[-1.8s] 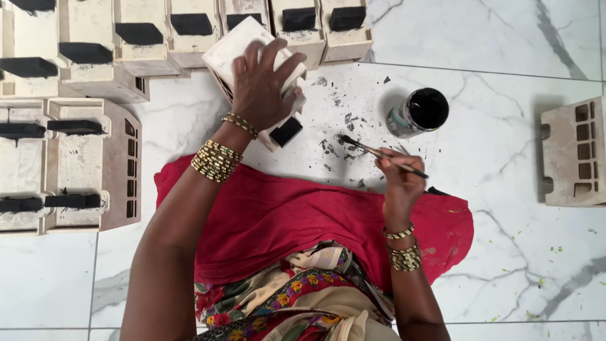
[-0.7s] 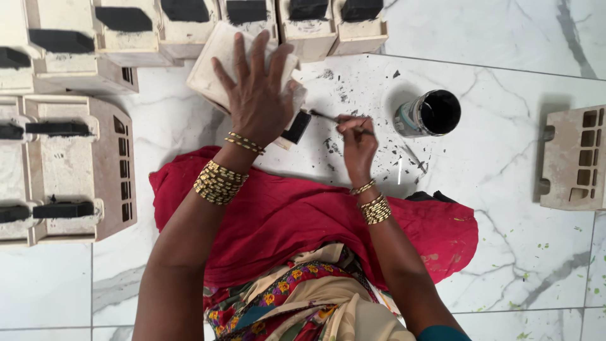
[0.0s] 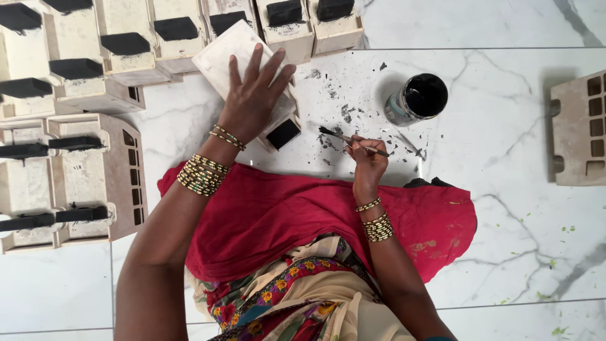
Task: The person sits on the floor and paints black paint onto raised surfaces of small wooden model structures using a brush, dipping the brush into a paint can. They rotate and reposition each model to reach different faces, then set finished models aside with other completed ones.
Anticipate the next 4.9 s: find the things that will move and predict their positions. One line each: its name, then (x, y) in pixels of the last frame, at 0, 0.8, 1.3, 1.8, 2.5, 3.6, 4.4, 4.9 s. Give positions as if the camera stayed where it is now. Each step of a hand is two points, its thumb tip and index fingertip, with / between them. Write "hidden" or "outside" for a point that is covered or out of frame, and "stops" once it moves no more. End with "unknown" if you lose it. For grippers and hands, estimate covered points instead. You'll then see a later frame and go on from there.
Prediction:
wooden toy bus model: (250, 83) (279, 73) (276, 78) (270, 81) (262, 83) stops
thin paintbrush: (354, 142) (359, 145) (346, 145) (348, 146) (337, 148) (335, 146) stops
left hand: (268, 90)/(289, 66) (312, 87)/(298, 69) (286, 86)/(280, 70) (273, 86)/(269, 72) (262, 87)/(258, 74) (257, 90)/(253, 78) (262, 92)/(259, 79) (264, 94)/(261, 80)
right hand: (356, 143)/(361, 142) (362, 146)/(368, 146) (346, 147)/(351, 148) (349, 149)/(354, 149) (335, 149)/(340, 150) (336, 147)/(345, 151) (331, 145)/(337, 147) (335, 141)/(341, 144)

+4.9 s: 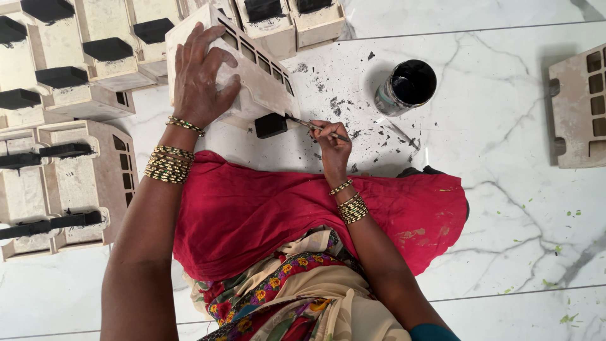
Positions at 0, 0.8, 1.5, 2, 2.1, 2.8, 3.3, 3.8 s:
wooden toy bus model: (235, 72) (234, 75) (232, 82) (233, 80) (235, 79) (240, 71) (252, 69) (277, 76)
thin paintbrush: (318, 129) (319, 140) (316, 138) (312, 134) (314, 134) (311, 139) (298, 145) (353, 145)
left hand: (236, 81)/(230, 67) (225, 79)/(218, 70) (213, 85)/(207, 76) (214, 74)/(208, 68) (219, 73)/(212, 65) (257, 63)/(243, 50) (302, 60)/(281, 45) (286, 102)/(333, 67)
right hand: (315, 127)/(321, 129) (320, 140)/(326, 143) (319, 138)/(324, 139) (313, 139)/(319, 141) (314, 135)/(319, 136) (311, 142)/(311, 145) (297, 148)/(296, 150) (355, 148)/(358, 152)

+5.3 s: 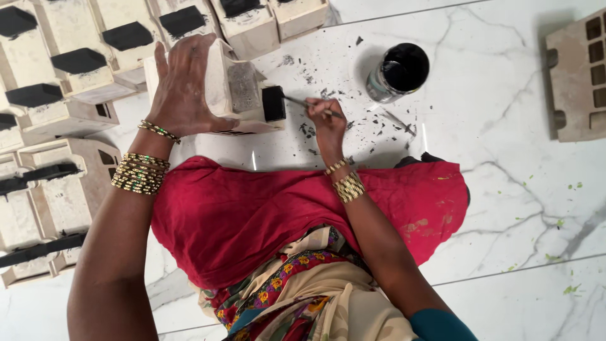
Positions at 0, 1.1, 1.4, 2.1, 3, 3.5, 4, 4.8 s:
wooden toy bus model: (220, 91) (205, 89) (206, 87) (205, 85) (205, 84) (201, 85) stops
thin paintbrush: (313, 107) (305, 131) (313, 131) (318, 115) (295, 88) (285, 94) (293, 117) (314, 117)
left hand: (236, 127)/(210, 36) (228, 125)/(193, 35) (228, 125)/(191, 34) (226, 127)/(191, 34) (234, 123)/(198, 30) (235, 120)/(200, 28) (233, 121)/(197, 28) (225, 124)/(183, 32)
right hand: (310, 105)/(315, 107) (310, 134)/(309, 137) (320, 129)/(324, 127) (325, 114)/(330, 113) (300, 93)/(297, 94) (291, 104)/(287, 103) (301, 125)/(294, 125) (314, 119)/(320, 118)

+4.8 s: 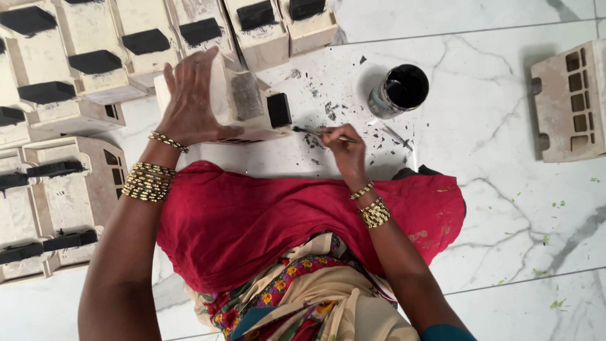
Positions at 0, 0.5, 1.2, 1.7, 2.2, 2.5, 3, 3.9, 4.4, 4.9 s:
wooden toy bus model: (225, 102) (258, 108) (244, 118) (235, 118) (231, 119) (230, 118) (232, 117) (250, 111) (255, 115) (263, 115)
thin paintbrush: (326, 134) (405, 120) (360, 113) (316, 133) (310, 139) (302, 118) (301, 108) (316, 99) (333, 127) (325, 106)
left hand: (243, 137)/(213, 50) (256, 142)/(205, 77) (209, 135)/(171, 98) (203, 104)/(193, 94) (196, 105)/(191, 99) (196, 104)/(192, 100) (198, 102)/(193, 98) (219, 89)/(210, 75) (217, 117)/(186, 100) (217, 120)/(199, 100)
right hand: (325, 136)/(331, 136) (408, 122)/(414, 128) (369, 114)/(375, 117) (318, 137)/(325, 140) (312, 139)/(317, 142) (300, 119)/(305, 121) (299, 108)/(305, 109) (321, 101)/(328, 101) (334, 131)/(336, 133) (328, 107)/(330, 111)

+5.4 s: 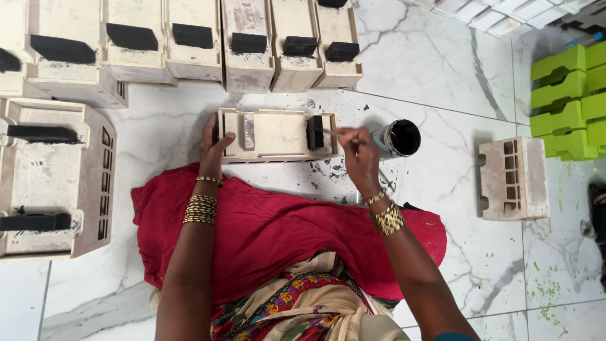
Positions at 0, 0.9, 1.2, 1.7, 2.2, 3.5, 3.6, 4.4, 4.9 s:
wooden toy bus model: (277, 135) (270, 118) (279, 115) (275, 111) (276, 111) (270, 125) (267, 130) (260, 141) (265, 140)
thin paintbrush: (345, 136) (364, 155) (342, 159) (335, 169) (327, 165) (341, 163) (353, 160) (340, 154) (336, 154)
left hand: (234, 130)/(217, 108) (272, 118)/(286, 78) (295, 108)/(305, 79) (289, 103)/(297, 72) (291, 106)/(301, 76) (278, 130)/(291, 105) (275, 137)/(286, 114) (239, 156)/(252, 140) (244, 152)/(258, 136)
right hand: (342, 136)/(344, 139) (365, 161)/(368, 161) (345, 161)/(345, 164) (336, 170)/(337, 172) (325, 165)/(326, 165) (345, 166)/(345, 168) (354, 164)/(356, 165) (344, 155)/(349, 155) (339, 155)/(345, 154)

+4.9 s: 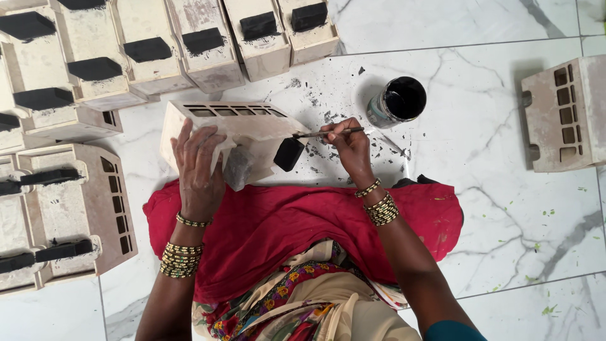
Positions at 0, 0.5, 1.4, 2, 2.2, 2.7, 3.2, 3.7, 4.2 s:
wooden toy bus model: (233, 140) (238, 120) (238, 103) (239, 97) (240, 96) (238, 96) (237, 97) (233, 96) (231, 98)
thin paintbrush: (328, 133) (342, 124) (309, 154) (342, 152) (337, 149) (329, 150) (331, 151) (322, 152) (330, 144)
left hand: (216, 157)/(222, 139) (239, 120)/(243, 92) (248, 95)/(250, 59) (248, 79)/(248, 44) (245, 81)/(248, 45) (246, 80)/(246, 43) (244, 79)/(244, 42) (235, 80)/(235, 46) (221, 77)/(216, 44)
right hand: (331, 134)/(336, 131) (343, 130)/(347, 130) (313, 161)/(307, 161) (349, 151)/(357, 154) (343, 149)/(350, 151) (331, 153)/(339, 152) (333, 156)/(338, 156) (322, 158)/(326, 159) (336, 155)/(339, 156)

